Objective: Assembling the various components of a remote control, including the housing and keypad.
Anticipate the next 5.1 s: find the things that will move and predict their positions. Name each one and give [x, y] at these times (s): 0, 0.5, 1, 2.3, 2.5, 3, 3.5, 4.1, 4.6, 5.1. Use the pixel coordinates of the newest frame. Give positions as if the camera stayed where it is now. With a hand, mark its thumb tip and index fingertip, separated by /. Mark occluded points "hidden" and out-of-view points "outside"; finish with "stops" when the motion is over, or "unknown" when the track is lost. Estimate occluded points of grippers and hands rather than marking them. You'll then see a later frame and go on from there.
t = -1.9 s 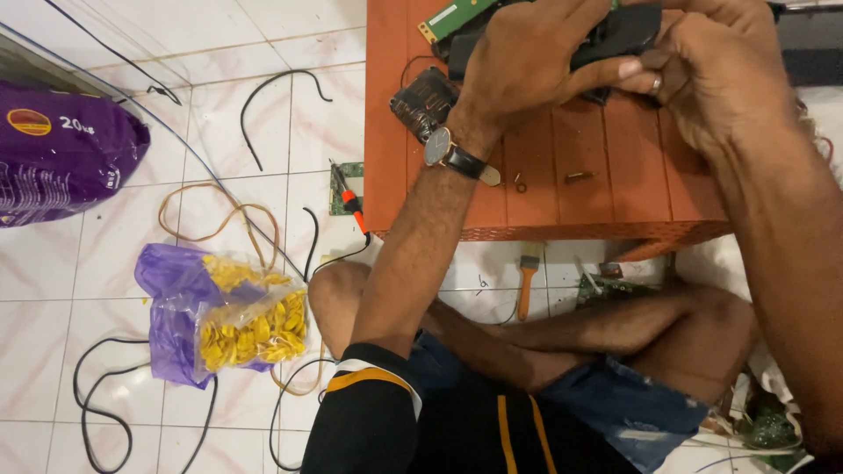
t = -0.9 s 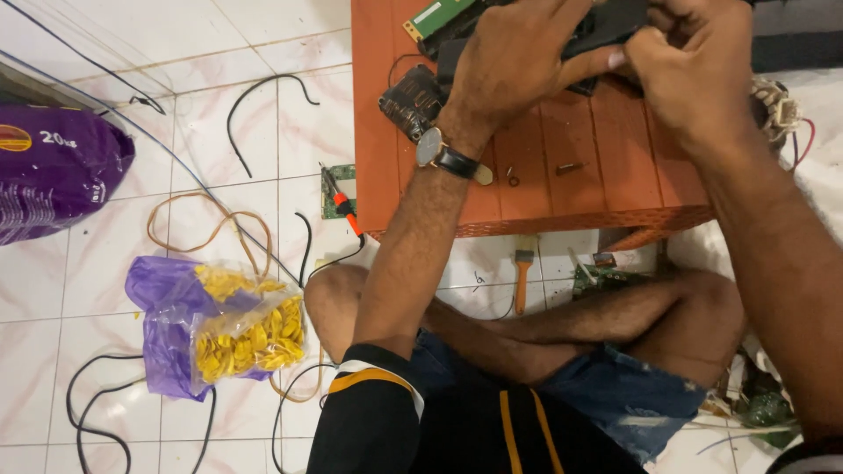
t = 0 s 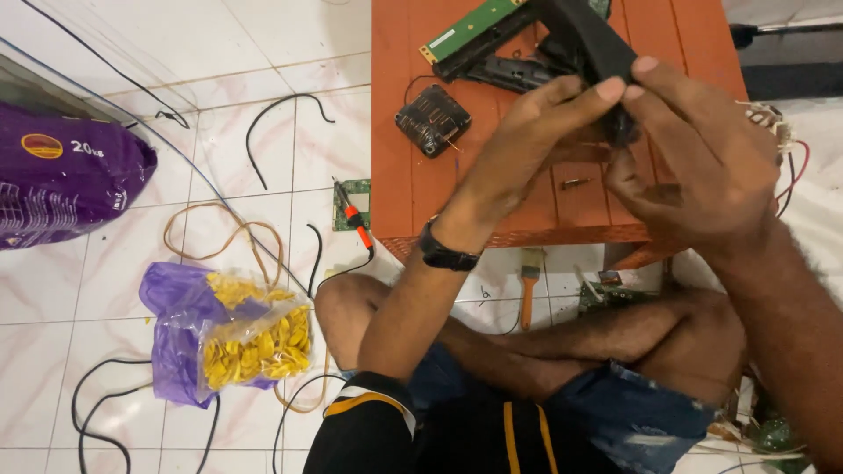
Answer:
large black remote with grey buttons: [586, 46] [551, 70] [560, 107] [522, 106] [513, 109] [515, 115] [517, 106] [534, 100] [538, 92] [516, 78]
left hand: [603, 100]/[626, 98] [579, 129]/[594, 93] [598, 160]/[612, 119] [583, 174]/[570, 109] [590, 175]/[572, 120] [603, 179]/[592, 126] [588, 169]/[583, 126] [560, 99]/[560, 94] [565, 107]/[555, 99] [547, 103]/[524, 112]
right hand: [636, 131]/[640, 88] [632, 146]/[638, 95] [631, 120]/[633, 98] [622, 178]/[618, 117] [611, 180]/[612, 119] [609, 190]/[599, 117] [597, 188]/[593, 122] [572, 162]/[571, 97] [561, 174]/[563, 115] [579, 163]/[582, 113]

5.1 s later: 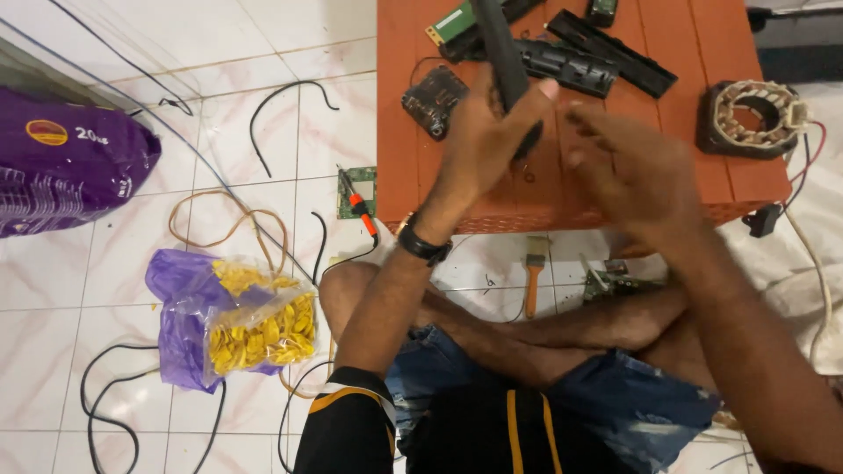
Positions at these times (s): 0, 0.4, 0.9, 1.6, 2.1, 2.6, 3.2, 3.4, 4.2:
large black remote with grey buttons: [504, 63] outside outside outside stops
black remote back housing: [560, 67] [554, 55] outside outside [537, 21] outside outside outside [468, 9]
black remote front housing: [474, 36] [474, 36] [474, 36] [474, 36] [474, 36] [474, 36] [474, 36] [474, 36] outside
flat black cover strip: [614, 54] [614, 54] [614, 54] [617, 25] [599, 47] [605, 64] [612, 86] [622, 69] [637, 81]
green circuit board with brown back: hidden hidden [554, 13] [554, 13] [554, 13] [554, 13] [554, 13] [554, 13] outside
left hand: [545, 91]/[523, 101] outside outside/[425, 2] outside outside outside outside outside outside
right hand: [578, 154]/[582, 102] [594, 92]/[609, 34] [673, 19]/[661, 14] [611, 53]/[613, 20] outside [545, 62]/[569, 29] [557, 46]/[582, 21] [584, 8]/outside [581, 7]/outside

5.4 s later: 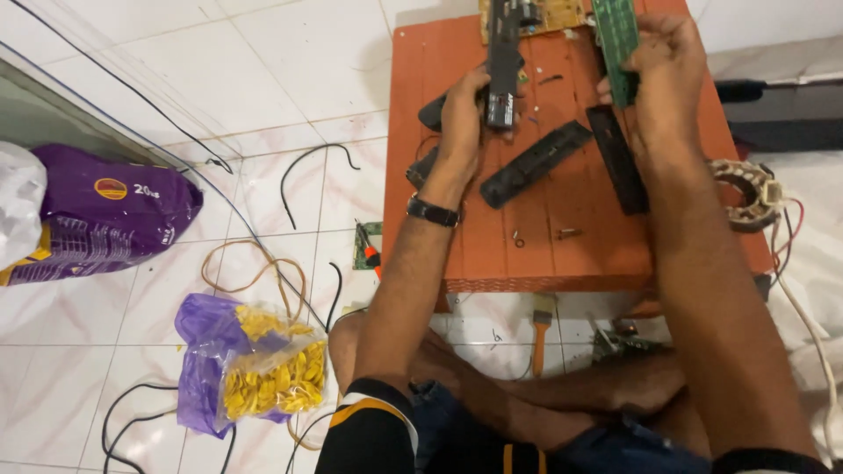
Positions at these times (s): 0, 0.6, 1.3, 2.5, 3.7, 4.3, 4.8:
large black remote with grey buttons: [441, 108] [441, 108] [480, 81] [460, 67] [486, 71] [482, 64] [493, 59]
black remote front housing: [503, 63] [570, 78] [585, 77] [573, 111] stops
green circuit board with brown back: [616, 46] [582, 54] [610, 38] [571, 93] stops
motor stator with copper windings: [740, 195] [740, 195] [740, 195] [740, 195] [740, 195] [740, 195] [652, 175]
left hand: [483, 77]/[506, 71] [558, 114]/[557, 77] [481, 109]/[459, 84] [465, 81]/[450, 52] [465, 98]/[462, 78] [462, 93]/[457, 72] [473, 96]/[466, 71]
right hand: [637, 64]/[640, 27] [587, 57]/[594, 61] [598, 72]/[595, 73] [674, 140]/[688, 103] outside outside [659, 205]/[706, 159]

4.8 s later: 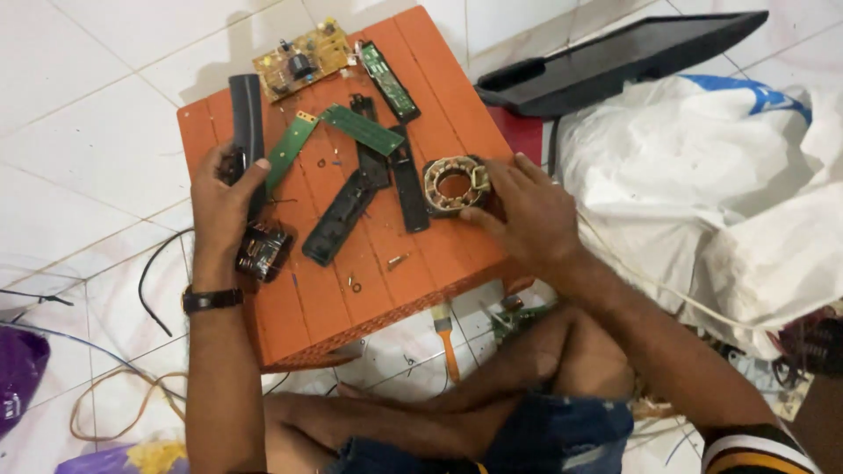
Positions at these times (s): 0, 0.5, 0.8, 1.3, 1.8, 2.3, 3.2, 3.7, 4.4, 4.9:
large black remote with grey buttons: [246, 138] [240, 111] [253, 114] [261, 104] [251, 107] [258, 105] [204, 149] [162, 204] outside outside
green circuit board with brown back: [362, 130] [362, 130] [362, 130] [362, 130] [362, 130] [362, 130] [362, 130] [362, 130] [362, 130] [337, 116]
slim black remote with coloured buttons: [512, 72] [512, 72] [512, 72] [520, 60] [538, 56] [536, 59] hidden hidden [304, 225] [298, 253]
left hand: [262, 167]/[247, 143] [262, 157]/[238, 123] [272, 170]/[243, 134] [281, 160]/[249, 126] [276, 168]/[245, 125] [280, 168]/[251, 121] [254, 191]/[227, 141] [228, 214]/[199, 180] [214, 317]/[234, 246] [229, 304]/[243, 267]
right hand: [468, 213]/[488, 160] [551, 39]/[558, 17] [512, 46]/[515, 31] [501, 72]/[507, 53] [516, 73]/[519, 53] [503, 67]/[509, 49] [499, 100]/[504, 78] unknown

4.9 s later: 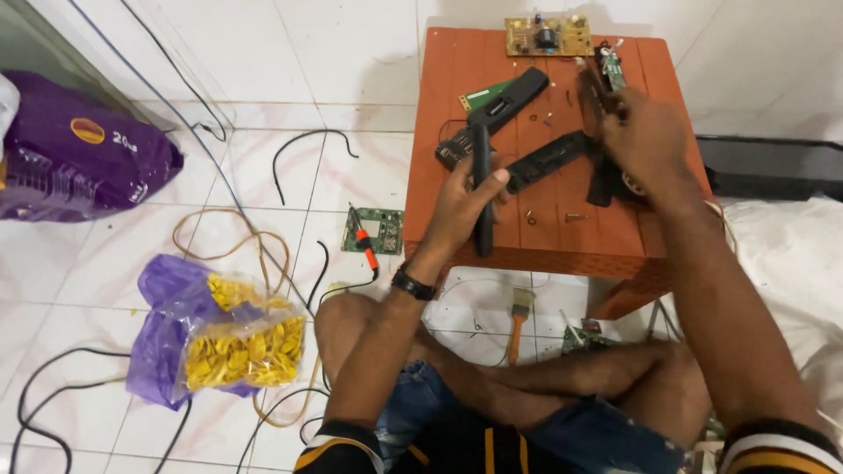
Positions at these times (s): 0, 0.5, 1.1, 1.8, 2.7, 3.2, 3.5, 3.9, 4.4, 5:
large black remote with grey buttons: [507, 100] [507, 100] [507, 100] [507, 100] [507, 100] [507, 100] [507, 100] [507, 100] [539, 95] [556, 26]
green circuit board with brown back: [595, 99] [626, 104] [596, 139] [573, 163] [562, 191] [549, 202] [567, 189] [640, 163] [627, 169] [601, 178]
slim black remote with coloured buttons: [482, 188] [474, 182] [489, 177] [478, 176] [477, 170] [478, 174] [479, 176] [561, 152] [639, 97] [639, 97]
left hand: [500, 176]/[503, 160] [492, 170]/[499, 157] [479, 165]/[497, 158] [463, 159]/[495, 158] [447, 167]/[495, 160] [457, 160]/[491, 157] [459, 160]/[488, 153] [558, 145]/[533, 150] [577, 81]/[544, 98] [522, 58]/[516, 53]
right hand: [611, 124]/[615, 102] [661, 134]/[652, 122] [626, 180]/[623, 166] [626, 186]/[625, 174] [592, 213]/[587, 197] [558, 224]/[564, 198] [584, 207]/[586, 194] [633, 201]/[661, 190] [650, 203]/[650, 174] [591, 218]/[618, 180]

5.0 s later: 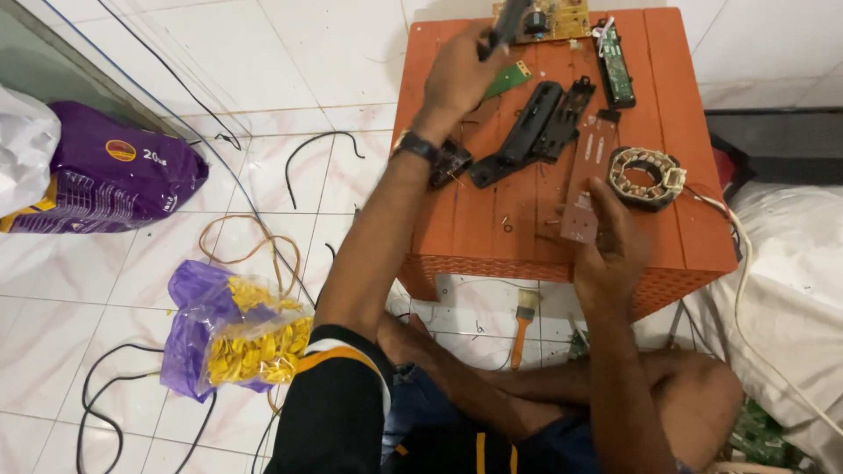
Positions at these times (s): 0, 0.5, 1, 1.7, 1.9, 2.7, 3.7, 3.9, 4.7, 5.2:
large black remote with grey buttons: [507, 24] [474, 104] [501, 186] [489, 206] [492, 217] [500, 225] [492, 183] [493, 203] [497, 222] [489, 230]
green circuit board with brown back: [589, 178] [697, 228] [605, 229] [583, 239] [578, 256] [569, 265] [579, 277] [586, 270] [568, 265] [564, 304]
left hand: [497, 54]/[492, 48] [441, 70]/[505, 65] [484, 157]/[520, 179] [476, 202]/[507, 200] [476, 223]/[510, 212] [490, 235]/[520, 225] [454, 158]/[456, 123] [451, 197]/[397, 130] [486, 242]/[497, 203] [490, 255]/[484, 198]
right hand: [570, 226]/[595, 184] [716, 225]/[725, 205] [592, 215]/[598, 196] [556, 238]/[573, 210] [551, 253]/[571, 219] [539, 265]/[559, 231] [540, 267]/[571, 237] [551, 258]/[578, 238] [551, 262]/[551, 248] [556, 265]/[540, 254]

